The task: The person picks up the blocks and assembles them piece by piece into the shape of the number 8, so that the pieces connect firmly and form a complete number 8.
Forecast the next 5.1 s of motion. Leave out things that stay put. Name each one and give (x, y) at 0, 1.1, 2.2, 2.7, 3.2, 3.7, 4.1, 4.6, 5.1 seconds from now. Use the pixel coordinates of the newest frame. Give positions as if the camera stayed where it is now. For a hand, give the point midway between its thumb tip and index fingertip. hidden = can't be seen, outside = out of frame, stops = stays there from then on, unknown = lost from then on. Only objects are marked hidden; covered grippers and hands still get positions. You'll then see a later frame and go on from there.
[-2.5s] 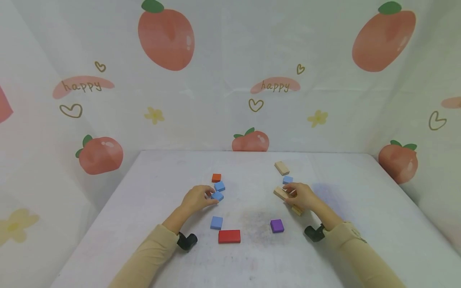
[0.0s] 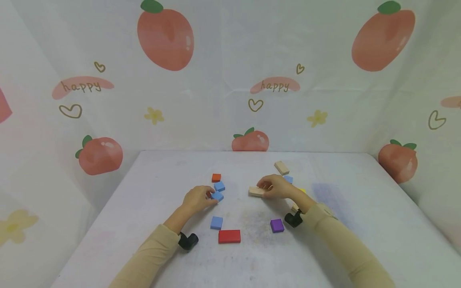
blue square block: (218, 197) (218, 196) (218, 196) (218, 196) (222, 193) (230, 189) (234, 187) (237, 185) (238, 186)
left hand: (214, 200) (214, 200) (214, 200) (214, 199) (218, 196) (226, 192) (230, 189) (234, 186) (235, 186)

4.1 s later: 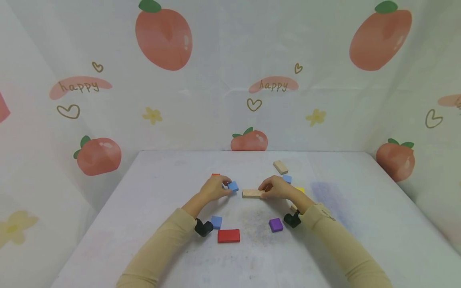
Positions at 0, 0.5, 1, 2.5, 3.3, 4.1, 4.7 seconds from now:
left hand: (229, 189) (233, 186) (234, 185) (234, 186) (222, 182) (214, 188) (214, 188)

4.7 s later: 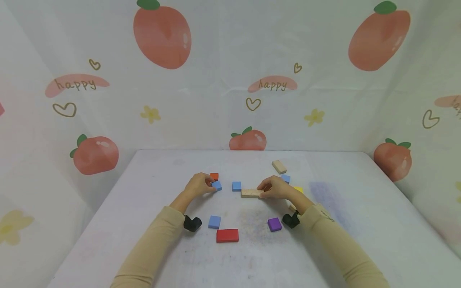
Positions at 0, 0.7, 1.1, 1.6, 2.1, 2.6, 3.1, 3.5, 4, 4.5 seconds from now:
blue square block: (217, 186) (220, 190) (225, 193) (229, 196) (236, 198) stops
left hand: (212, 187) (216, 192) (221, 195) (226, 199) (232, 201) stops
right hand: (258, 195) (258, 195) (258, 195) (257, 195) (257, 195) (258, 194) (257, 195) (257, 195) (257, 194) (268, 188)

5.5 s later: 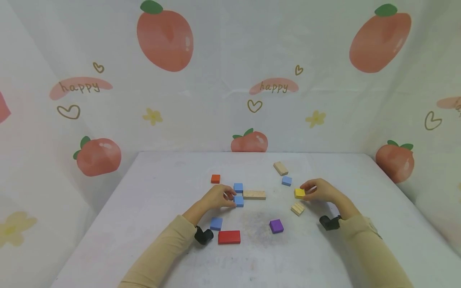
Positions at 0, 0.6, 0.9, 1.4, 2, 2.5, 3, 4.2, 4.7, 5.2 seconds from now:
yellow square block: (300, 193) (299, 192) (299, 192) (297, 191) (289, 189) (281, 189) (275, 188) (269, 187) stops
right hand: (301, 196) (301, 196) (301, 196) (299, 194) (290, 191) (282, 191) (276, 190) (269, 189) stops

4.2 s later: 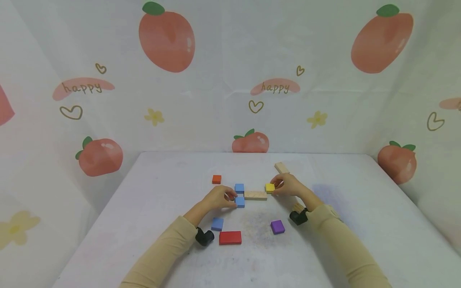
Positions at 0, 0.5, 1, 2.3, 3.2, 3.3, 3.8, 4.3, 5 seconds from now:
right hand: (270, 190) (270, 191) (270, 191) (270, 192) (278, 191) (281, 192) (292, 203) (295, 210) (295, 211)

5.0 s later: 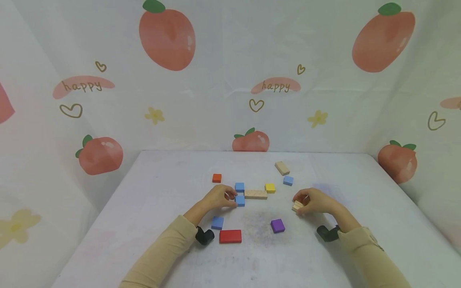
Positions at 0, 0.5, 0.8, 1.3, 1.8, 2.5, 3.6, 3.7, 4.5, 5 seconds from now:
square plain wooden block: (297, 206) (295, 205) (292, 204) (287, 202) (280, 202) (274, 203) stops
right hand: (295, 210) (293, 207) (290, 206) (285, 204) (279, 203) (273, 204) stops

